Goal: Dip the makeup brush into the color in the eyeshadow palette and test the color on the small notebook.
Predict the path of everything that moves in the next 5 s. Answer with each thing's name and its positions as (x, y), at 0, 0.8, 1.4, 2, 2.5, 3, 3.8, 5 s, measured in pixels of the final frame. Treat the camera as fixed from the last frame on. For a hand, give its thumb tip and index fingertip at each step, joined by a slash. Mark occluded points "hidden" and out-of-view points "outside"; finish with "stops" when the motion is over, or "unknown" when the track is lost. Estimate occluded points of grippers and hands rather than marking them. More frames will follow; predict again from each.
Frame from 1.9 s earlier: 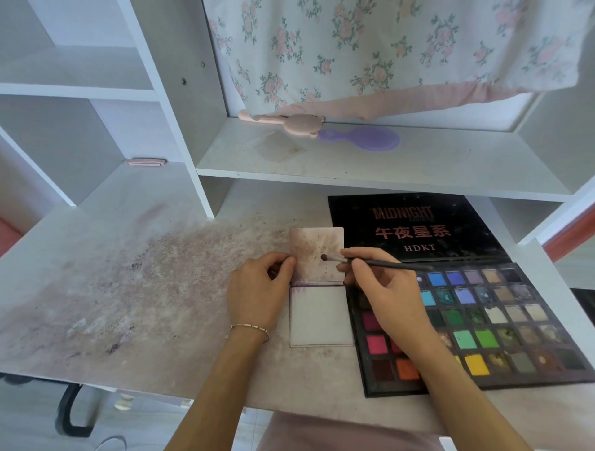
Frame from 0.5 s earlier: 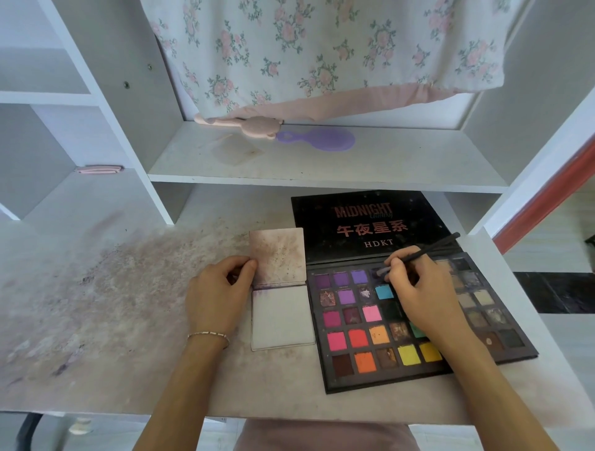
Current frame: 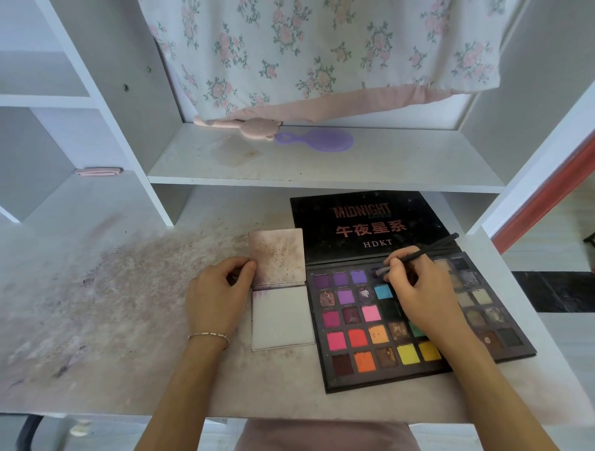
black-handled makeup brush: (417, 254) (327, 270) (315, 277) (314, 277) (314, 279) (314, 277) (327, 268) (438, 258)
right hand: (387, 258)/(385, 265) (298, 275)/(295, 274) (285, 282)/(283, 286) (285, 282)/(283, 285) (285, 284)/(284, 288) (285, 283)/(283, 286) (297, 268)/(293, 266) (405, 260)/(405, 269)

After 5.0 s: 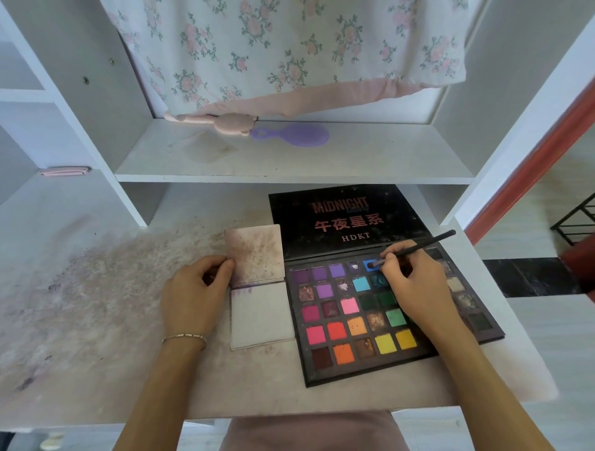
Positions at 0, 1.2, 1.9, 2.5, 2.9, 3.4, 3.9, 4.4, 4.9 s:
black-handled makeup brush: (413, 248) (314, 269) (299, 274) (300, 273) (300, 275) (299, 273) (307, 266) (336, 258) (441, 245)
right hand: (382, 252)/(382, 260) (283, 273)/(286, 274) (269, 281)/(269, 284) (271, 281)/(271, 282) (270, 282)/(270, 284) (270, 281)/(270, 282) (274, 271)/(271, 269) (309, 256)/(297, 251) (407, 248)/(404, 250)

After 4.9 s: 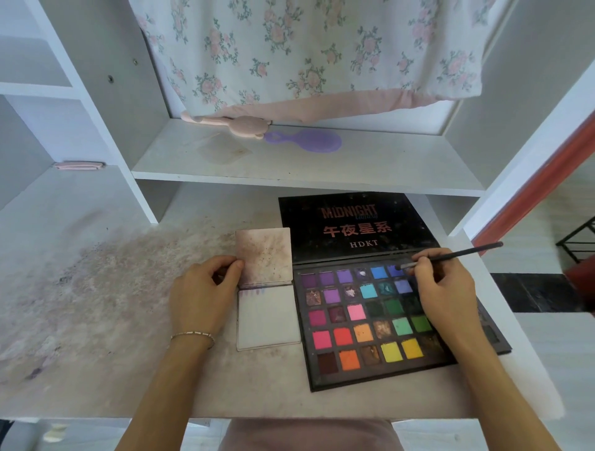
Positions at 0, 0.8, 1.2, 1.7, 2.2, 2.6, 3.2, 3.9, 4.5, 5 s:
black-handled makeup brush: (451, 256) (440, 258) (441, 259) (349, 263) (315, 275) (313, 277) (313, 278) (313, 277) (331, 267) (443, 265)
right hand: (416, 257)/(413, 260) (409, 260)/(407, 266) (409, 260)/(408, 264) (320, 267)/(321, 267) (285, 279)/(288, 284) (285, 283)/(287, 285) (285, 284)/(285, 286) (285, 283)/(286, 285) (299, 267)/(295, 265) (410, 257)/(404, 256)

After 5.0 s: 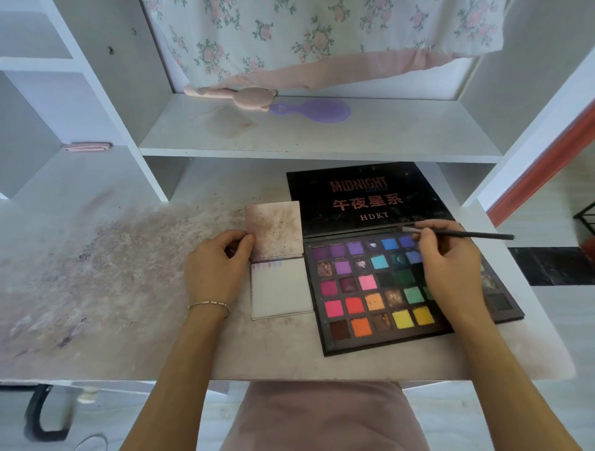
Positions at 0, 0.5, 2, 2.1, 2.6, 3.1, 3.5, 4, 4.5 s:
black-handled makeup brush: (456, 233) (474, 228) (360, 239) (344, 239) (330, 246) stops
right hand: (422, 227)/(416, 226) (445, 227)/(438, 232) (336, 240)/(335, 240) (315, 242)/(316, 243) (301, 249)/(303, 253) stops

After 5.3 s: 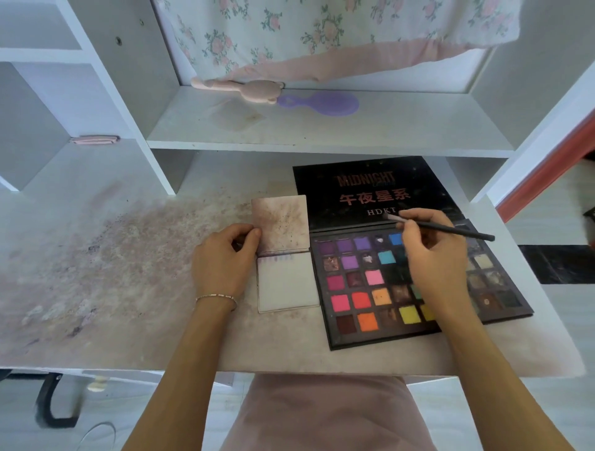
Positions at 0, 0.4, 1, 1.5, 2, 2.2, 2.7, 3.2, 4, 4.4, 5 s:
black-handled makeup brush: (437, 227) (505, 232) (493, 231) (496, 231) (408, 234) (360, 235) (339, 237) (339, 238) (339, 237) (341, 236) (427, 230)
right hand: (403, 219)/(399, 211) (476, 224)/(471, 227) (465, 227)/(457, 233) (466, 226)/(460, 229) (374, 232)/(372, 232) (333, 236)/(333, 235) (312, 240)/(315, 243) (312, 241)/(316, 245) (312, 241)/(316, 245) (314, 238)/(315, 241) (393, 226)/(387, 226)

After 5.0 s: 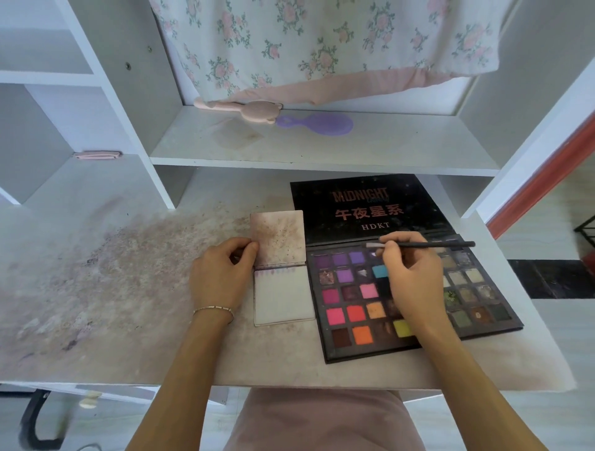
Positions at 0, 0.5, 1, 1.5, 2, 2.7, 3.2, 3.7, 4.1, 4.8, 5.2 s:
black-handled makeup brush: (418, 245) (507, 248) (503, 248) (491, 247) (367, 252) (340, 254) (341, 253) (351, 249) (388, 257) (375, 265) (374, 266)
right hand: (386, 242)/(380, 241) (478, 240)/(477, 240) (479, 241)/(476, 243) (463, 241)/(460, 241) (344, 251)/(345, 253) (315, 257)/(316, 261) (315, 256)/(317, 259) (327, 248)/(323, 249) (362, 249)/(349, 256) (349, 264)/(345, 270) (346, 266)/(341, 271)

